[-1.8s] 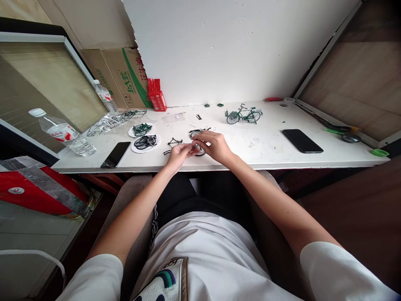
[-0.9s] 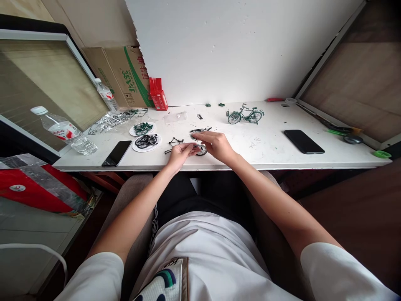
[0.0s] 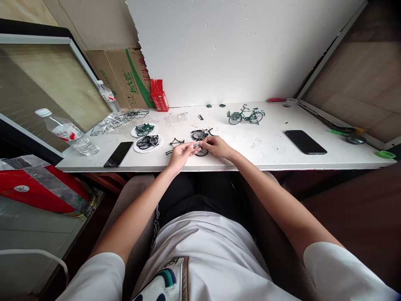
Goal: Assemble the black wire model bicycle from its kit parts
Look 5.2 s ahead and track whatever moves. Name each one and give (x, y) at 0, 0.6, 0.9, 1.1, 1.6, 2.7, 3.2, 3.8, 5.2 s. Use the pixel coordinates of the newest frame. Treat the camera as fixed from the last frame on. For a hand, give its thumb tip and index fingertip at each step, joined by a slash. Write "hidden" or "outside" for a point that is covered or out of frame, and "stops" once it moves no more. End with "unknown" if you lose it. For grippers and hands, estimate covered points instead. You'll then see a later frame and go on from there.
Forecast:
left hand: (196, 144)/(197, 143) (195, 144)/(196, 143) (195, 142)/(195, 144) (195, 143)/(195, 144) (196, 146)/(196, 143) (201, 149)/(198, 145) (202, 150)/(198, 146) (202, 150)/(198, 146) (196, 145)/(192, 143)
right hand: (199, 142)/(203, 149) (199, 142)/(200, 147) (199, 141)/(201, 148) (199, 139)/(202, 147) (206, 135)/(199, 137) (205, 139)/(198, 141) (207, 140)/(198, 142) (208, 144)/(198, 143) (201, 146)/(198, 148)

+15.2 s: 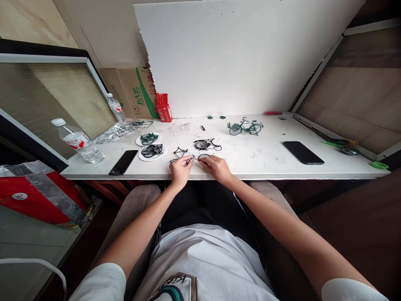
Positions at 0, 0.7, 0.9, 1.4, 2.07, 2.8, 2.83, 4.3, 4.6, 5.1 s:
left hand: (194, 159)/(192, 155) (194, 160)/(192, 156) (195, 160)/(193, 157) (194, 161)/(194, 157) (193, 161)/(195, 158) (193, 156)/(190, 151) (194, 156)/(190, 152) (193, 158)/(190, 159) (190, 159)/(189, 159) (189, 157)/(184, 160)
right hand: (200, 162)/(199, 162) (198, 159)/(203, 169) (199, 156)/(200, 166) (201, 163)/(201, 165) (198, 160)/(196, 168) (202, 159)/(201, 162) (202, 159)/(201, 162) (198, 155)/(198, 166) (200, 162)/(197, 164) (195, 160)/(193, 168)

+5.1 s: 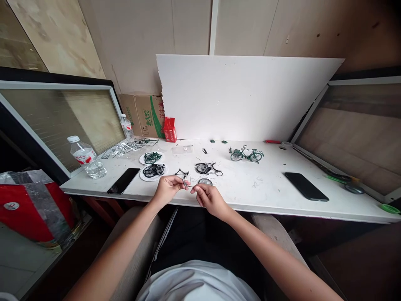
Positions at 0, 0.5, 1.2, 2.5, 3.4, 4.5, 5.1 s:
black model bicycle frame: (182, 175) (182, 175) (182, 175) (182, 175) (182, 175) (180, 176) (195, 182)
small thin metal screwdriver: (189, 186) (190, 185) (188, 187) (195, 185) (200, 180) (209, 175) (211, 173)
left hand: (189, 183)/(184, 184) (188, 182)/(184, 182) (188, 183)/(184, 185) (192, 185)/(189, 179) (194, 188)/(194, 188) (181, 184)/(178, 179) (194, 186)/(191, 183)
right hand: (195, 187)/(192, 194) (195, 185)/(194, 190) (194, 190)/(190, 196) (195, 189)/(199, 189) (194, 190)/(204, 187) (201, 191)/(209, 180) (204, 187)/(212, 177)

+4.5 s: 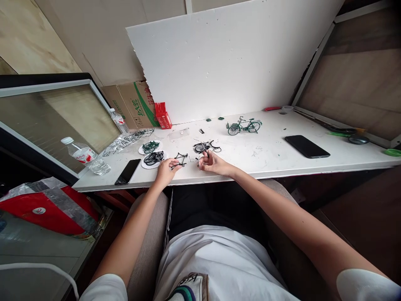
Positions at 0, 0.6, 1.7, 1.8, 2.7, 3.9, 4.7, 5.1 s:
black model bicycle frame: (180, 160) (194, 162) (194, 164) (195, 165) (198, 172) (191, 163) (183, 162) (183, 162)
small thin metal screwdriver: (206, 152) (208, 149) (207, 151) (206, 151) (207, 155) (206, 152) (225, 187) (219, 197)
left hand: (182, 166)/(179, 163) (193, 164)/(191, 163) (196, 167)/(194, 165) (196, 168)/(194, 166) (197, 171)/(195, 172) (190, 166)/(191, 166) (197, 218)/(205, 213) (192, 210)/(196, 208)
right hand: (200, 167)/(208, 157) (202, 164)/(210, 154) (202, 168)/(209, 156) (203, 169)/(210, 156) (203, 173)/(209, 159) (199, 165)/(209, 157) (219, 194)/(225, 197) (216, 199)/(219, 201)

